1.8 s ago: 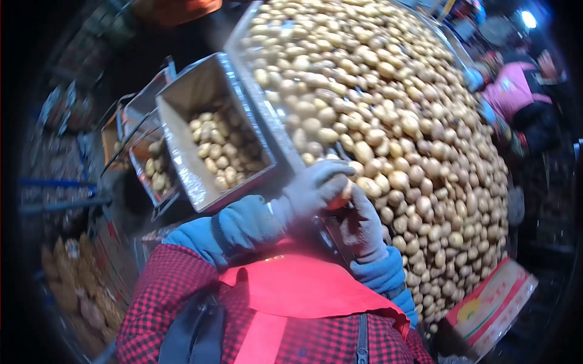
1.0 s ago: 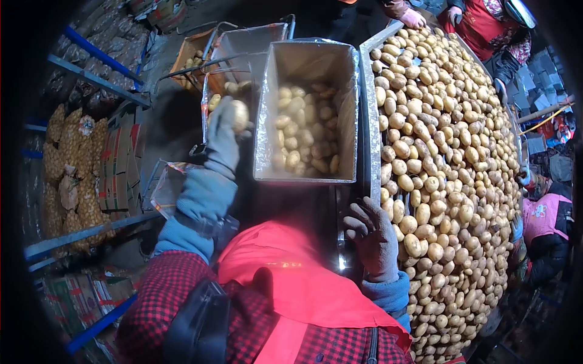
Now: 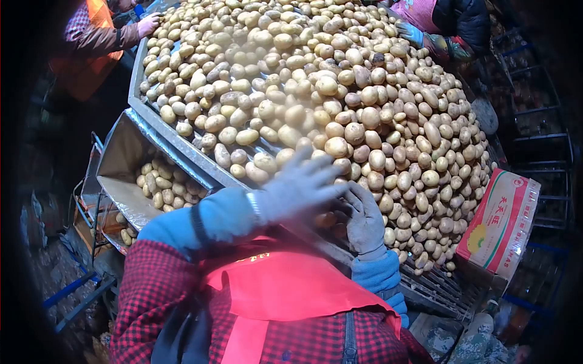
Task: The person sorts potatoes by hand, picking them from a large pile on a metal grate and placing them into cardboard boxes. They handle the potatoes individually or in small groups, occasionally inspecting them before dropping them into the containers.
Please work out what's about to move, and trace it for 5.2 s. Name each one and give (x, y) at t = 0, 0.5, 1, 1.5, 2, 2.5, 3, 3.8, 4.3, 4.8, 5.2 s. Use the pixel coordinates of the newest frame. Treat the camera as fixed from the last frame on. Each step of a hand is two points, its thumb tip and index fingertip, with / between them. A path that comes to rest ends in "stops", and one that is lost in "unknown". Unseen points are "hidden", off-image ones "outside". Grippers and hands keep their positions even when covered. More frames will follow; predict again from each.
oval yellow potato: hidden hidden hidden hidden (224, 148) (158, 175) hidden hidden hidden hidden hidden
left hand: (321, 198)/(344, 181) (284, 103)/(289, 88) (274, 136)/(292, 124) (276, 148)/(288, 130) (206, 127)/(236, 122) (149, 168)/(150, 161) (240, 126)/(235, 94) (366, 86)/(379, 62) (387, 68)/(381, 63) (311, 90)/(311, 84) (256, 89)/(256, 75)
right hand: (351, 203)/(351, 182) (364, 189)/(349, 179) (365, 184)/(347, 177) (366, 182)/(347, 174) (366, 179)/(346, 173) stops

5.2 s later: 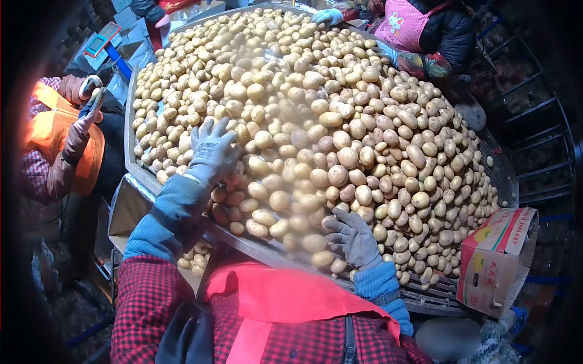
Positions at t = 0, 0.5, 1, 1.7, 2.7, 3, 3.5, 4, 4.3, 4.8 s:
handful of reddish-brown potatoes: hidden hidden hidden (325, 173) hidden hidden hidden (329, 186) (344, 194) (344, 195)
left hand: (238, 150)/(235, 136) (318, 104)/(328, 100) (312, 99)/(314, 95) (294, 144)/(305, 115) (255, 67)/(260, 54) (300, 121)/(307, 104) (293, 119)/(296, 106) (305, 150)/(314, 125) (241, 105)/(250, 85) (295, 146)/(301, 133)
right hand: (355, 214)/(335, 213) (351, 216)/(333, 210) (357, 218)/(334, 212) (337, 158)/(313, 156) (330, 169)/(305, 172) (328, 171)/(306, 171) (336, 169)/(310, 161) (345, 166)/(318, 161) (358, 177)/(334, 169) (359, 178)/(336, 169)

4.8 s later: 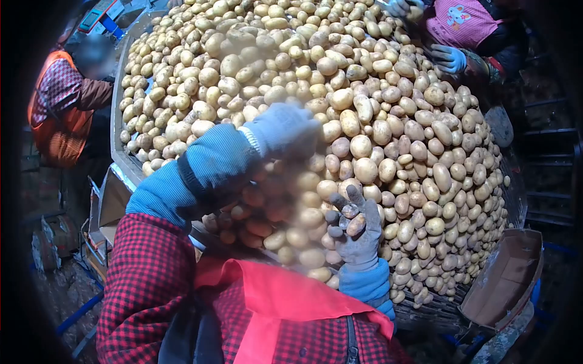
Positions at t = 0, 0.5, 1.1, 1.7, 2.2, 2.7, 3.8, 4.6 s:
handful of reddish-brown potatoes: (354, 220) (332, 235) (368, 236) (418, 248) (412, 248) (405, 246) (395, 248) (396, 243)
left hand: (303, 148)/(311, 132) (309, 183)/(320, 147) (338, 199)/(351, 167) (378, 201)/(384, 188) (281, 192)/(294, 179) (342, 182)/(372, 163) (312, 65)/(323, 51) (258, 149)/(264, 137)
right hand: (375, 202)/(349, 187) (355, 205)/(320, 199) (395, 228)/(362, 210) (438, 248)/(426, 222) (434, 244)/(416, 215) (430, 241)/(411, 214) (417, 243)/(400, 221) (423, 239)/(399, 212)

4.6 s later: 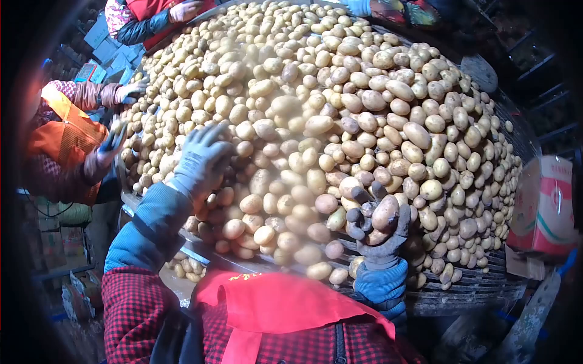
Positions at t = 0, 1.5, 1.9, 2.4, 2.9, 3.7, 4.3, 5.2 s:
handful of reddish-brown potatoes: (383, 217) (375, 215) (399, 221) (394, 214) (400, 211) (406, 219) (296, 245) (154, 285)
long green-tipped potato: hidden hidden hidden hidden hidden (347, 183) (205, 249) (166, 342)
left hand: (227, 161)/(230, 149) (377, 217)/(389, 183) (432, 173)/(451, 162) (431, 178)/(453, 157) (436, 155)/(441, 150) (360, 204)/(353, 157) (193, 254)/(207, 226) (165, 344)/(162, 339)
right hand: (412, 205)/(376, 182) (398, 209)/(374, 202) (417, 212)/(399, 191) (424, 204)/(411, 183) (426, 206)/(415, 186) (433, 213)/(410, 187) (318, 219)/(269, 217) (136, 274)/(144, 274)

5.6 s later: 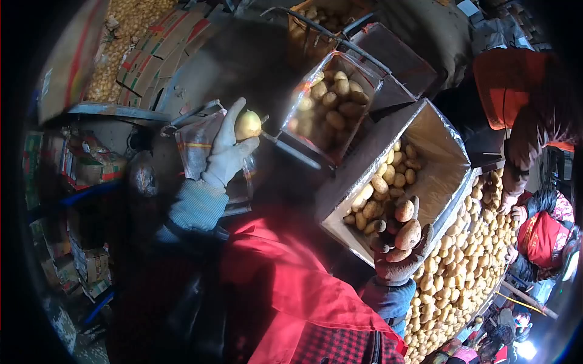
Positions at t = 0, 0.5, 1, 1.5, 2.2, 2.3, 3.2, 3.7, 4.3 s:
handful of reddish-brown potatoes: (405, 232) (406, 249) (401, 243) (399, 192) (397, 158) (393, 151) (384, 165) (242, 170) hidden
long green-tipped potato: (248, 126) (218, 145) (219, 146) (222, 122) (196, 133) (202, 146) hidden hidden hidden
left hand: (256, 140)/(244, 101) (235, 158)/(212, 118) (201, 136)/(226, 134) (219, 125)/(218, 112) (188, 124)/(197, 125) (197, 137)/(203, 136) (228, 124)/(227, 120) (181, 128)/(182, 120) (253, 130)/(257, 110)
right hand: (433, 224)/(412, 201) (431, 247)/(414, 218) (426, 237)/(406, 216) (425, 181)/(396, 162) (416, 141)/(388, 129) (413, 132)/(382, 122) (412, 157)/(385, 138) (253, 133)/(234, 138) (382, 270)/(375, 249)

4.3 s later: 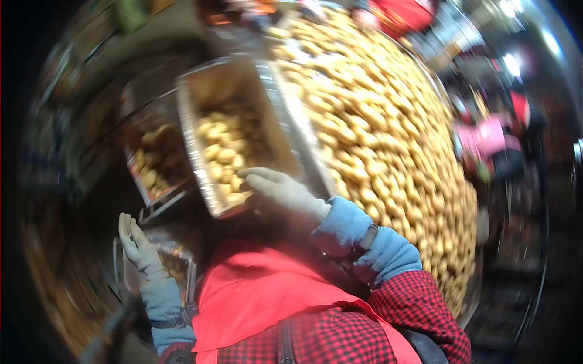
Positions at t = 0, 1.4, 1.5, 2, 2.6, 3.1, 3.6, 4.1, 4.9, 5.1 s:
left hand: (131, 226)/(122, 215) (361, 186)/(369, 167) (361, 186)/(369, 168) (364, 187)/(370, 168) (365, 185)/(371, 168) (363, 183)/(373, 169) (363, 183)/(371, 164) (368, 206)/(374, 167) (374, 129)/(384, 105) (375, 126)/(385, 103)
right hand: (248, 177)/(240, 177) (380, 268)/(400, 251) (379, 260)/(400, 242) (389, 205)/(406, 184) (391, 167)/(404, 151) (408, 241)/(411, 232) (368, 252)/(381, 228) (361, 205)/(376, 188) (363, 149)/(386, 136) (366, 144)/(387, 135)

